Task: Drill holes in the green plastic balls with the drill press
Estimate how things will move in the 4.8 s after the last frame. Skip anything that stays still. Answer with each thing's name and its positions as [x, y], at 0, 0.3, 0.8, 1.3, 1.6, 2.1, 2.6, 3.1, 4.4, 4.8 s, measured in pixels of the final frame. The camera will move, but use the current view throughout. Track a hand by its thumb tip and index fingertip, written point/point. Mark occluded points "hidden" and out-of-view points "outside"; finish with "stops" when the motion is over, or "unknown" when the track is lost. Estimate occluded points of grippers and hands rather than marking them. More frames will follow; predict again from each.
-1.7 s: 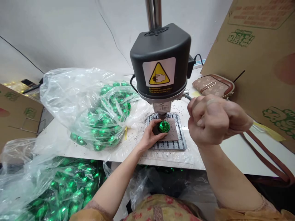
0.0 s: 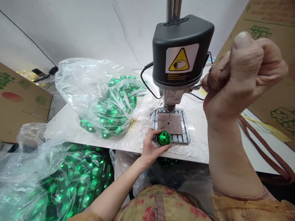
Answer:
drill press feed lever: [203, 85] [202, 88] [202, 92] [206, 96] [207, 97] [207, 96] [204, 91] [204, 91] stops
shiny green plastic ball: [164, 138] [169, 168] hidden hidden hidden hidden hidden hidden hidden hidden
shiny green plastic ball: hidden hidden hidden hidden hidden hidden hidden [130, 102] [161, 115] [165, 116]
left hand: [171, 144]/[162, 133] [173, 177]/[171, 160] [163, 169]/[156, 160] unknown
right hand: [238, 36]/[226, 78] [241, 35]/[233, 75] [259, 44]/[231, 80] [261, 52]/[231, 81] [261, 49]/[230, 84] [240, 48]/[221, 88] [235, 54]/[217, 93] [233, 61]/[216, 97] [238, 61]/[222, 97] [243, 60]/[223, 97]

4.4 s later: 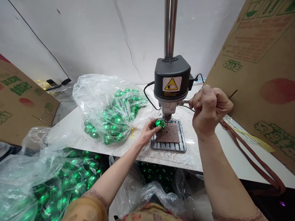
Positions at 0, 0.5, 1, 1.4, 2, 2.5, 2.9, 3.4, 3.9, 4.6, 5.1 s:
shiny green plastic ball: [160, 124] [164, 125] [167, 127] [168, 128] [168, 129] [168, 129] [168, 129] [168, 129] [161, 142] hidden hidden
left hand: [162, 126]/[159, 119] [166, 129]/[163, 119] [171, 132]/[166, 122] [172, 133]/[166, 124] [171, 133]/[166, 124] [172, 133]/[167, 125] [172, 133]/[167, 125] [172, 133]/[166, 124] [165, 150]/[159, 139] [147, 114]/[148, 112] unknown
right hand: [206, 87]/[202, 108] [207, 87]/[203, 108] [206, 88]/[203, 109] [203, 87]/[202, 108] [202, 95]/[205, 116] [200, 104]/[205, 121] [198, 109]/[201, 123] [202, 97]/[205, 117] [206, 81]/[207, 101] [204, 83]/[204, 105] [206, 84]/[202, 106]

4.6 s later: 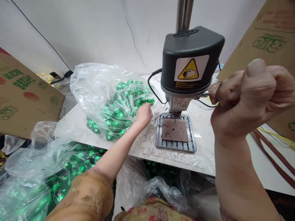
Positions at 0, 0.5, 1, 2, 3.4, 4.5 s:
drill press feed lever: [208, 94] [211, 92] [211, 92] [217, 95] [213, 96] [209, 101]
shiny green plastic ball: [151, 101] [151, 100] [151, 100] [176, 123] [181, 126] [180, 124]
right hand: [249, 65]/[239, 102] [253, 66]/[234, 104] [244, 72]/[233, 108] [253, 71]/[238, 105] [240, 88]/[235, 118] [216, 114]/[226, 133]

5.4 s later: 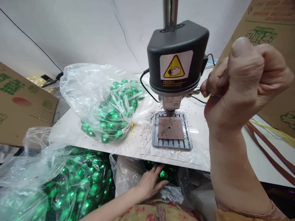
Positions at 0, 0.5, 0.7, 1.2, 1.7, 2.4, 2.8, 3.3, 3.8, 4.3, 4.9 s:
drill press feed lever: [201, 91] [200, 89] [199, 90] [203, 90] [206, 91] [204, 92] [201, 94] [200, 96] [201, 100] [203, 92] [200, 94]
shiny green plastic ball: hidden hidden hidden [156, 117] [165, 123] [170, 124] [170, 125] [171, 125] [171, 125] [166, 140] hidden
left hand: [165, 183]/[164, 168] [148, 102]/[147, 102] [149, 102]/[144, 102] [154, 114]/[155, 109] [168, 128]/[165, 118] [175, 129]/[169, 119] [174, 129]/[169, 119] [174, 130]/[169, 119] [174, 130]/[169, 120] [172, 148]/[167, 135] [157, 167]/[162, 165]
right hand: [239, 44]/[227, 85] [237, 47]/[225, 86] [235, 48]/[226, 87] [241, 49]/[229, 91] [242, 48]/[230, 92] [234, 60]/[230, 101] [228, 86]/[229, 116] [219, 103]/[223, 124] [207, 113]/[217, 130] [239, 51]/[234, 92] [235, 57]/[228, 94]

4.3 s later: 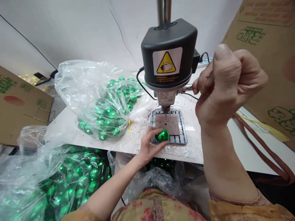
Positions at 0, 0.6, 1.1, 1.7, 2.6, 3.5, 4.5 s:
shiny green plastic ball: [133, 99] [133, 99] [131, 100] [150, 112] [161, 120] [167, 121] [166, 121]
left hand: [167, 142]/[163, 131] [153, 162]/[158, 160] [133, 109]/[135, 106] [146, 106]/[152, 110] [164, 125]/[162, 114] [172, 126]/[165, 116] [171, 126]/[165, 116]
right hand: [221, 48]/[219, 86] [218, 54]/[214, 88] [218, 55]/[211, 89] [220, 56]/[212, 92] [222, 59]/[213, 96] [223, 58]/[216, 94] [205, 91]/[215, 113]

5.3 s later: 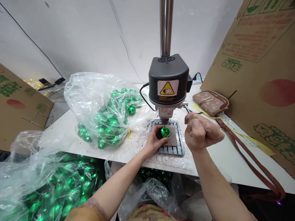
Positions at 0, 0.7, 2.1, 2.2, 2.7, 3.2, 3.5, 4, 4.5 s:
shiny green plastic ball: [165, 132] [165, 181] hidden hidden hidden hidden hidden hidden hidden
shiny green plastic ball: [132, 110] [132, 110] [158, 127] [159, 128] [164, 130] [166, 132] stops
left hand: [169, 137]/[164, 127] [173, 201]/[172, 179] [158, 126]/[155, 122] [160, 127]/[156, 123] [165, 134]/[161, 124] [169, 137]/[165, 126] stops
right hand: [192, 121]/[201, 135] [204, 82]/[204, 105] [206, 86]/[202, 110] [205, 86]/[203, 110] [206, 87]/[202, 109] [206, 87]/[205, 110] [205, 97]/[206, 119] [199, 108]/[206, 126] [195, 116]/[203, 131]

